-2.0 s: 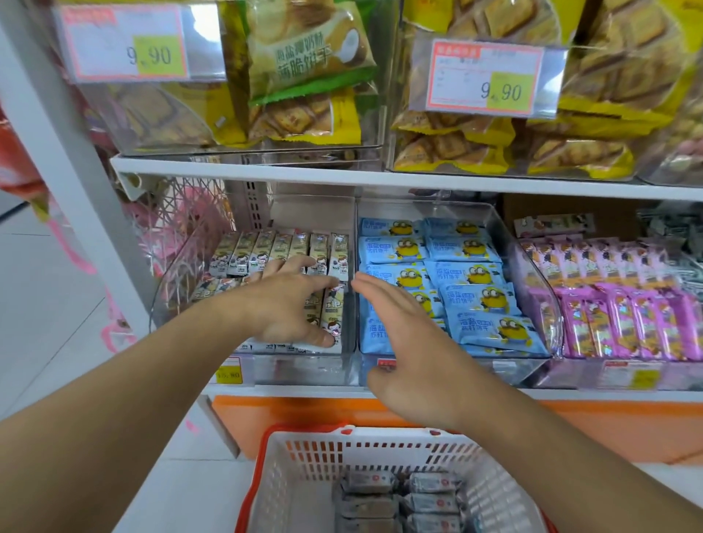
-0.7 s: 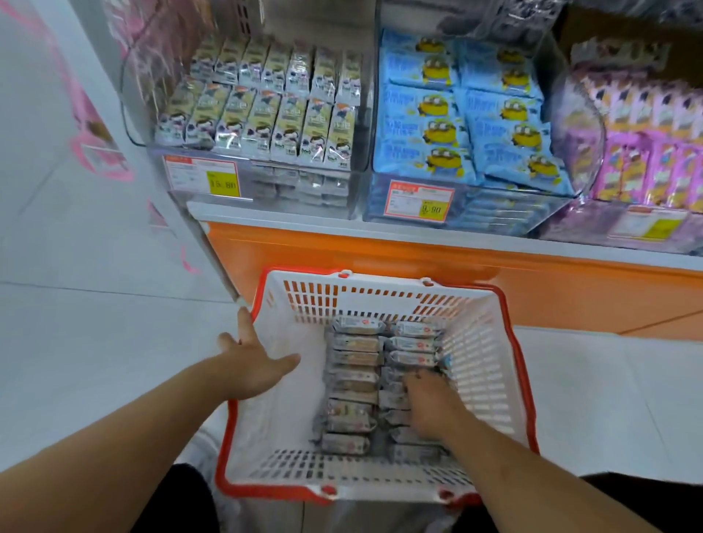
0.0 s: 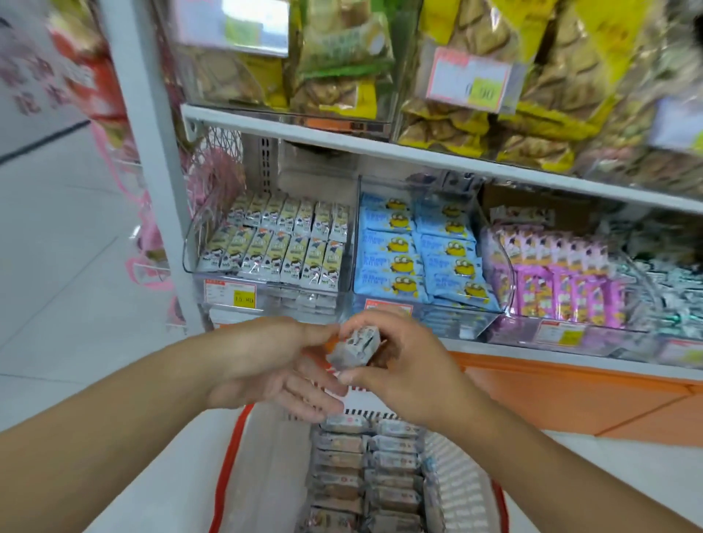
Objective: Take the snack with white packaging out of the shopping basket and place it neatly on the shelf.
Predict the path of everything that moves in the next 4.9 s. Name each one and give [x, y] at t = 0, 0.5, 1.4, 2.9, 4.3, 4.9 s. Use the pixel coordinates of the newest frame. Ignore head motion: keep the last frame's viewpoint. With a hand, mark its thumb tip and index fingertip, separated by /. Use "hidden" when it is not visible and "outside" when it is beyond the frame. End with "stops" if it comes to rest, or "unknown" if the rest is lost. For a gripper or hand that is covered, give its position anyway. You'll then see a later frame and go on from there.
white snack bar packet: [355, 348] [326, 321] [255, 212] [236, 198] stops
white snack bar packet: hidden hidden hidden [385, 495] [340, 319] [299, 260]
left hand: [339, 328]/[345, 367] [329, 293]/[322, 284] [219, 262]/[235, 260] [295, 447]/[253, 389] [372, 326]/[358, 337] [268, 248]/[271, 268]
right hand: [339, 383]/[340, 339] [324, 366]/[322, 282] [237, 220]/[262, 182] [396, 508]/[397, 512] [360, 336]/[363, 284] [279, 286]/[303, 228]

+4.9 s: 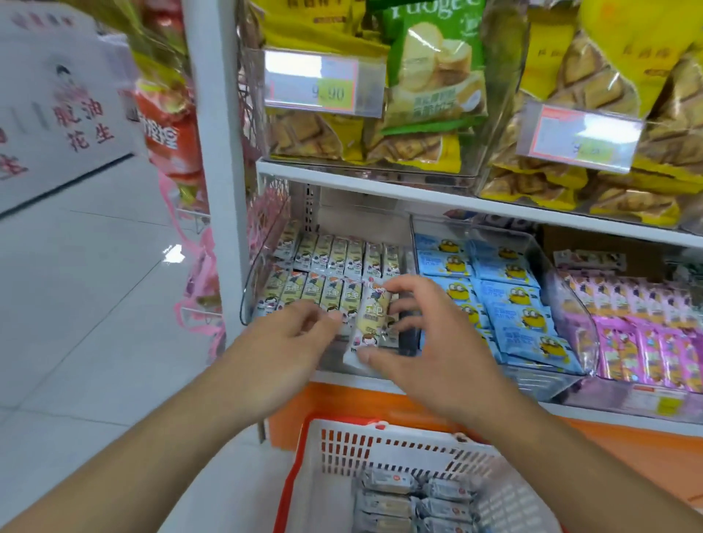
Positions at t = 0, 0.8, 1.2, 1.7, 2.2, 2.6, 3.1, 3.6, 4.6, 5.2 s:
white snack bar packet: [371, 320] [305, 239] stops
white snack bar packet: hidden hidden hidden hidden outside [433, 515] [418, 420] [363, 285] [321, 243] [321, 243]
left hand: [343, 310]/[339, 328] [286, 283]/[262, 330] [350, 343]/[321, 379] outside/[303, 465] [345, 525]/[307, 465] outside/[417, 525] [440, 430]/[436, 441] [332, 322]/[314, 311] [362, 348]/[344, 374] outside/[295, 455]
right hand: [356, 354]/[379, 288] [298, 243]/[310, 223] [360, 333]/[357, 330] outside outside [423, 492]/[423, 488] [409, 458]/[418, 375] [346, 303]/[361, 248] [368, 328]/[363, 316] outside

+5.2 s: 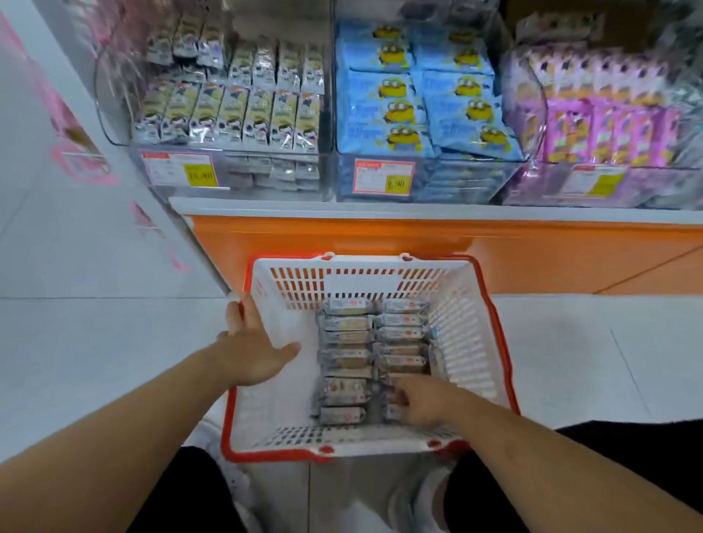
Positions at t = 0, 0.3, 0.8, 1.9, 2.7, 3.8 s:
white snack bar packet: hidden [392, 399] [355, 318] [267, 92] [236, 39] [236, 40]
left hand: [300, 341]/[241, 289] [302, 343]/[242, 292] [358, 310]/[343, 293] [200, 63]/[223, 99] [158, 74]/[153, 149] [309, 334]/[244, 287]
right hand: [405, 419]/[407, 409] [400, 417]/[404, 407] [349, 282]/[351, 290] [236, 131]/[246, 30] [218, 53]/outside [398, 412]/[383, 383]

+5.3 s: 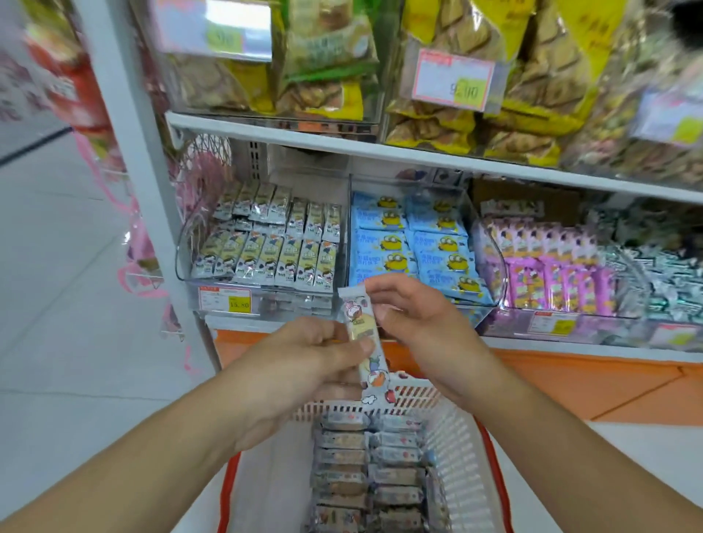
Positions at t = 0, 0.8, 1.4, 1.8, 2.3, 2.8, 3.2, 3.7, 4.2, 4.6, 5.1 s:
white snack bar packet: [366, 345] [329, 309] [329, 283] [299, 214] [297, 207] stops
white snack bar packet: hidden hidden hidden hidden hidden hidden hidden [385, 477] [340, 438] [342, 382] [336, 316]
left hand: [373, 348]/[375, 357] [330, 296]/[338, 311] [302, 273]/[314, 283] [243, 250]/[221, 292] [246, 243]/[225, 284] [284, 279]/[276, 305] [284, 417]/[257, 386] [304, 451]/[249, 394] [300, 413]/[268, 385] [351, 379]/[351, 392] [343, 338]/[329, 329]
right hand: [374, 315]/[358, 295] [330, 350]/[343, 320] [313, 311]/[330, 240] [286, 220]/[303, 187] [287, 213]/[290, 177] [301, 263]/[296, 257] [382, 474]/[389, 481] [390, 516]/[390, 490] [345, 457]/[340, 435] [351, 392]/[330, 331] [324, 359]/[324, 276]

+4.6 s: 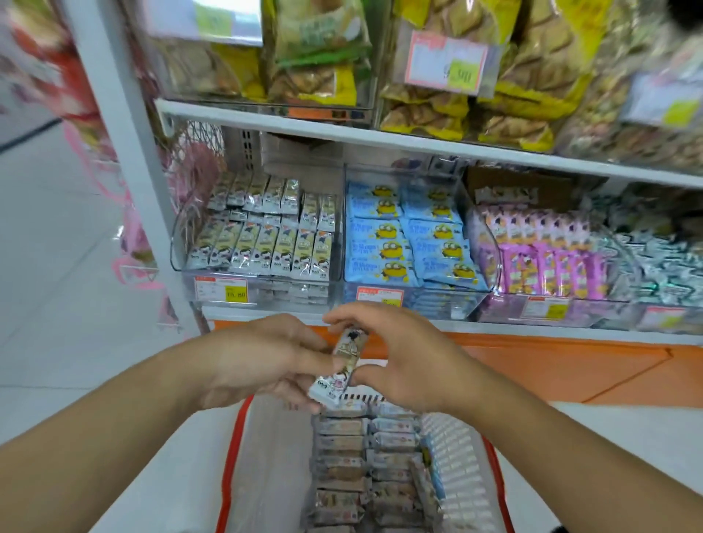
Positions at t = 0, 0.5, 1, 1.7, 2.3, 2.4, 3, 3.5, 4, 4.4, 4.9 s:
white snack bar packet: [339, 367] [332, 303] [321, 217] [306, 195] [309, 200] stops
white snack bar packet: hidden hidden hidden hidden hidden hidden [329, 499] [316, 487] [333, 363] [327, 291] [319, 295]
left hand: [348, 364]/[348, 376] [339, 324]/[325, 316] [269, 262]/[261, 261] [264, 263]/[258, 261] [285, 274]/[284, 273] [293, 303]/[285, 311] [293, 443]/[243, 384] [292, 440]/[244, 387] [330, 366]/[331, 331] [329, 294]/[322, 232] [318, 341]/[322, 246]
right hand: [349, 377]/[327, 318] [321, 345]/[319, 264] [301, 235]/[321, 183] [289, 206]/[302, 171] [290, 216]/[302, 173] [296, 237]/[299, 211] [335, 518]/[338, 503] [316, 498]/[313, 479] [335, 377]/[312, 308] [314, 326]/[327, 241] [321, 324]/[322, 246]

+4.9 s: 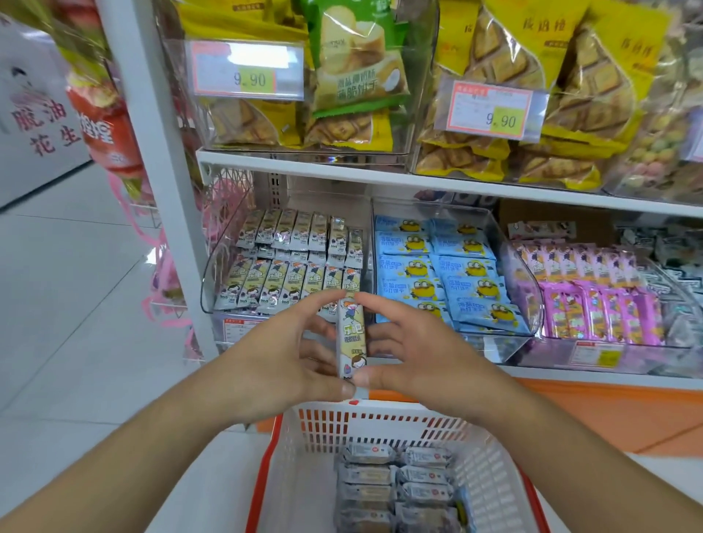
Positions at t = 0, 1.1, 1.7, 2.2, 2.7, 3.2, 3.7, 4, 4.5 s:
white snack bar packet: [353, 345] [355, 237] stops
white snack bar packet: hidden hidden hidden hidden [354, 524] [339, 482] [329, 407] [327, 408] [252, 277]
left hand: [353, 398]/[356, 292] [360, 245]/[351, 210] [360, 246]/[355, 211] [308, 477]/[272, 429] [315, 486]/[267, 430] [310, 455]/[267, 420] [331, 388]/[336, 383] [336, 373]/[334, 382] [228, 320]/[230, 306]
right hand: [355, 377]/[355, 291] [372, 315]/[369, 259] [376, 321]/[370, 267] [400, 486]/[396, 461] outside/[362, 504] [343, 492]/[328, 470] [357, 420]/[340, 363] [320, 440]/[315, 351] [239, 284]/[260, 238]

